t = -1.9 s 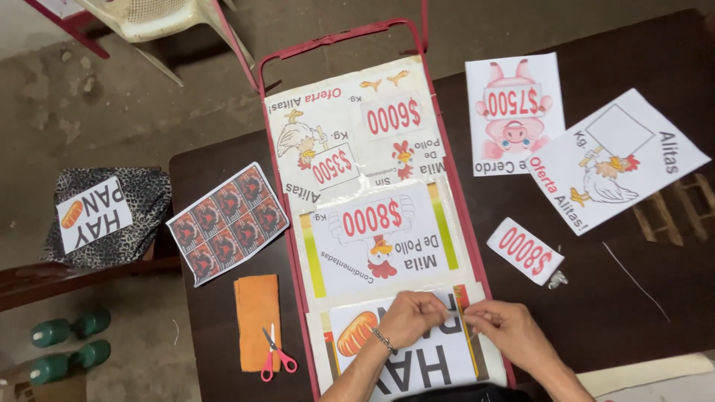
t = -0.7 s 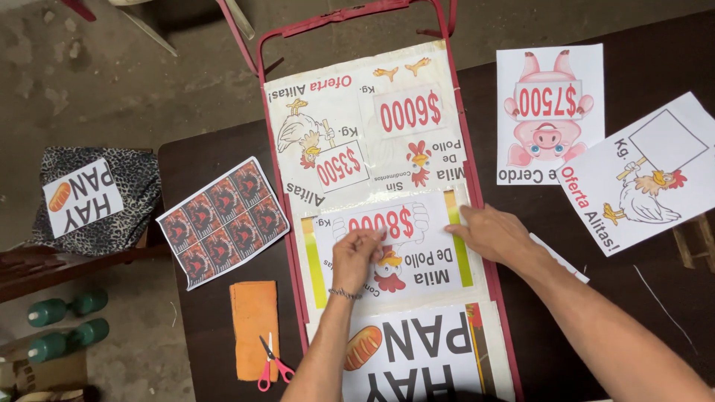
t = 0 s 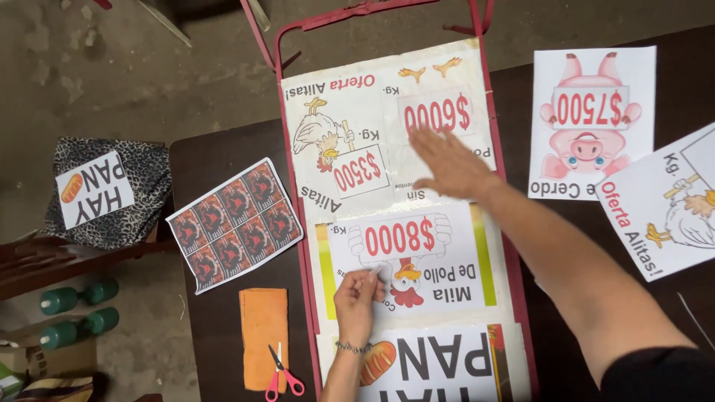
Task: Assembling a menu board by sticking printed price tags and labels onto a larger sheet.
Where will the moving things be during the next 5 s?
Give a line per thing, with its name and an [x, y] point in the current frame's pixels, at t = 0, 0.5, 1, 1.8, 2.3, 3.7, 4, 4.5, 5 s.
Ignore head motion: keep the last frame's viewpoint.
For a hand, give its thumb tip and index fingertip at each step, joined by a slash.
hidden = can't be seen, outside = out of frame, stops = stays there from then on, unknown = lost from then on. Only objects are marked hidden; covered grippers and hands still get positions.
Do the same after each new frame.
crumpled wad of clear tape: [614, 331] [614, 331] [614, 331] [614, 331] [614, 331] [614, 331] [614, 331] [621, 365] [643, 367]
left hand: [373, 275]/[378, 278] [383, 283]/[385, 286] [394, 212]/[397, 216] [396, 202]/[398, 205] [391, 216]/[401, 201] [378, 219]/[384, 211] [399, 271]/[406, 257] outside outside
right hand: [409, 188]/[407, 135] [382, 115]/[392, 76] [422, 209]/[428, 184] [402, 237]/[406, 197] [403, 235]/[405, 198] [492, 217]/[487, 202] [636, 366]/[655, 356] [614, 370]/[624, 359] [606, 310]/[602, 308]

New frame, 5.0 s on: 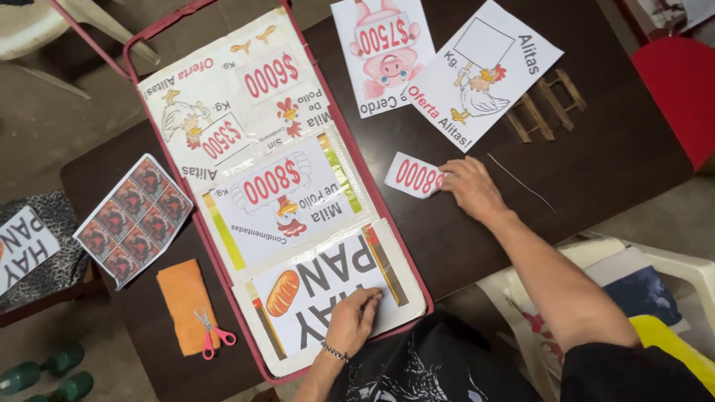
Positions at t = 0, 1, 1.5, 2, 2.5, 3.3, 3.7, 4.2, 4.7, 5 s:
small $8000 paper price tag: [416, 176] [411, 220] [390, 227] [384, 238] [380, 236] [385, 225] [398, 216] [389, 227] [424, 204] [442, 204]
crumpled wad of clear tape: [476, 210] [483, 179] stops
left hand: [373, 301]/[382, 292] [384, 234]/[378, 218] [388, 237]/[374, 222] [382, 252]/[368, 227] [375, 248]/[353, 220] [377, 246]/[354, 214] [388, 253]/[375, 223] [376, 245]/[354, 215] [400, 216]/[356, 195] [416, 231]/[416, 224]
right hand: [446, 185]/[444, 185] [450, 222]/[442, 209] [401, 242]/[409, 216] [392, 243]/[392, 222] [394, 239]/[398, 212] [396, 239]/[406, 219] [401, 233]/[399, 237] [407, 237]/[403, 241] [439, 225]/[434, 230] [424, 225]/[422, 238]

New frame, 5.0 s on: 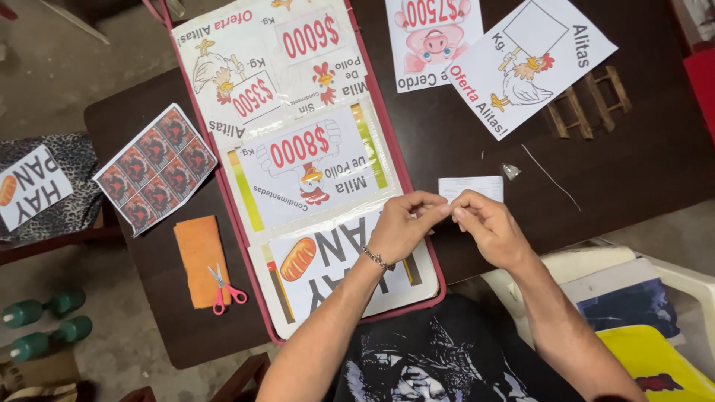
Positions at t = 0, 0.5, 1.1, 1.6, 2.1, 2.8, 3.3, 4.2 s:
left hand: [447, 211]/[446, 204] [429, 209]/[430, 203] [392, 188]/[392, 187] [369, 138]/[374, 139] [365, 100]/[369, 102] [358, 95]/[362, 104] [349, 87]/[353, 84] [342, 98]/[355, 97]
right hand: [456, 206]/[452, 219] [439, 213]/[433, 208] [400, 181]/[402, 192] [377, 129]/[383, 137] [379, 119]/[382, 92] [367, 117]/[364, 87] [369, 116]/[366, 90] [368, 107]/[366, 87]

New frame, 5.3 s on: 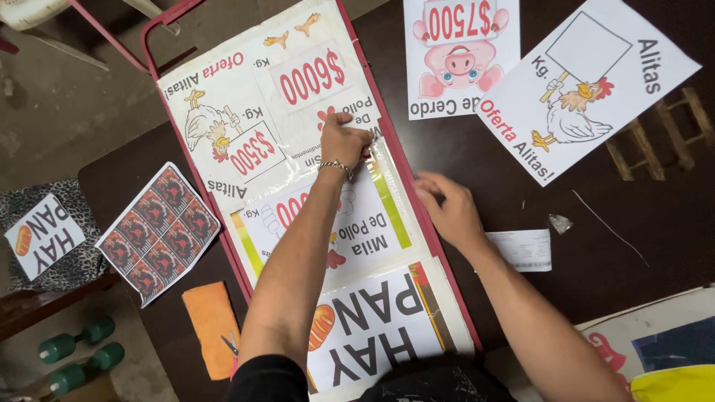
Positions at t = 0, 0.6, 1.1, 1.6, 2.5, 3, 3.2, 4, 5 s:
left hand: [372, 138]/[351, 119] [372, 133]/[364, 114] [377, 137]/[360, 110] [379, 135]/[344, 109] [370, 159]/[375, 148] [364, 152]/[371, 141] [367, 146]/[375, 139] [364, 150]/[368, 149] [430, 384]/outside
right hand: [416, 192]/[415, 175] [387, 160]/[385, 138] [387, 160]/[378, 134] [385, 157]/[378, 132] [389, 159]/[381, 132] [391, 148]/[382, 136] [391, 145]/[381, 135] [441, 184]/[432, 181] [520, 287]/[528, 246]

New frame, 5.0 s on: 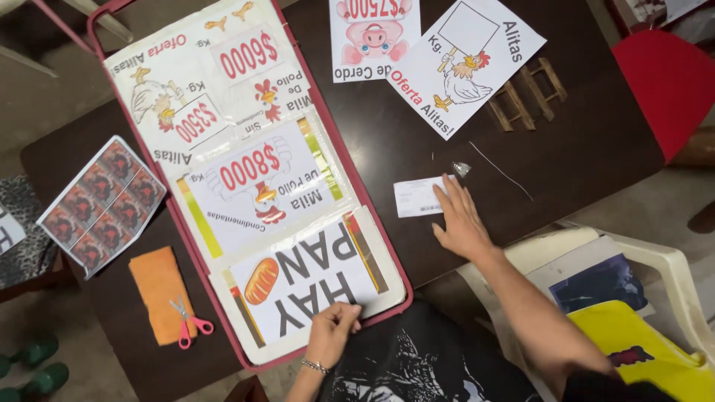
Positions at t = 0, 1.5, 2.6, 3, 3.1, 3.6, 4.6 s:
crumpled wad of clear tape: [460, 169] [466, 211] [422, 240] [429, 240] [427, 240] [455, 241] [417, 187]
left hand: [358, 307]/[358, 324] [480, 235]/[459, 201] [427, 253]/[425, 247] [431, 253]/[429, 246] [429, 255]/[427, 240] [462, 253]/[465, 242] [430, 225]/[436, 239]
right hand: [435, 225]/[435, 186] [487, 215]/[485, 215] [499, 202]/[496, 189] [496, 176]/[498, 192] [504, 186]/[498, 175] [472, 238]/[465, 235] [444, 204]/[463, 180]

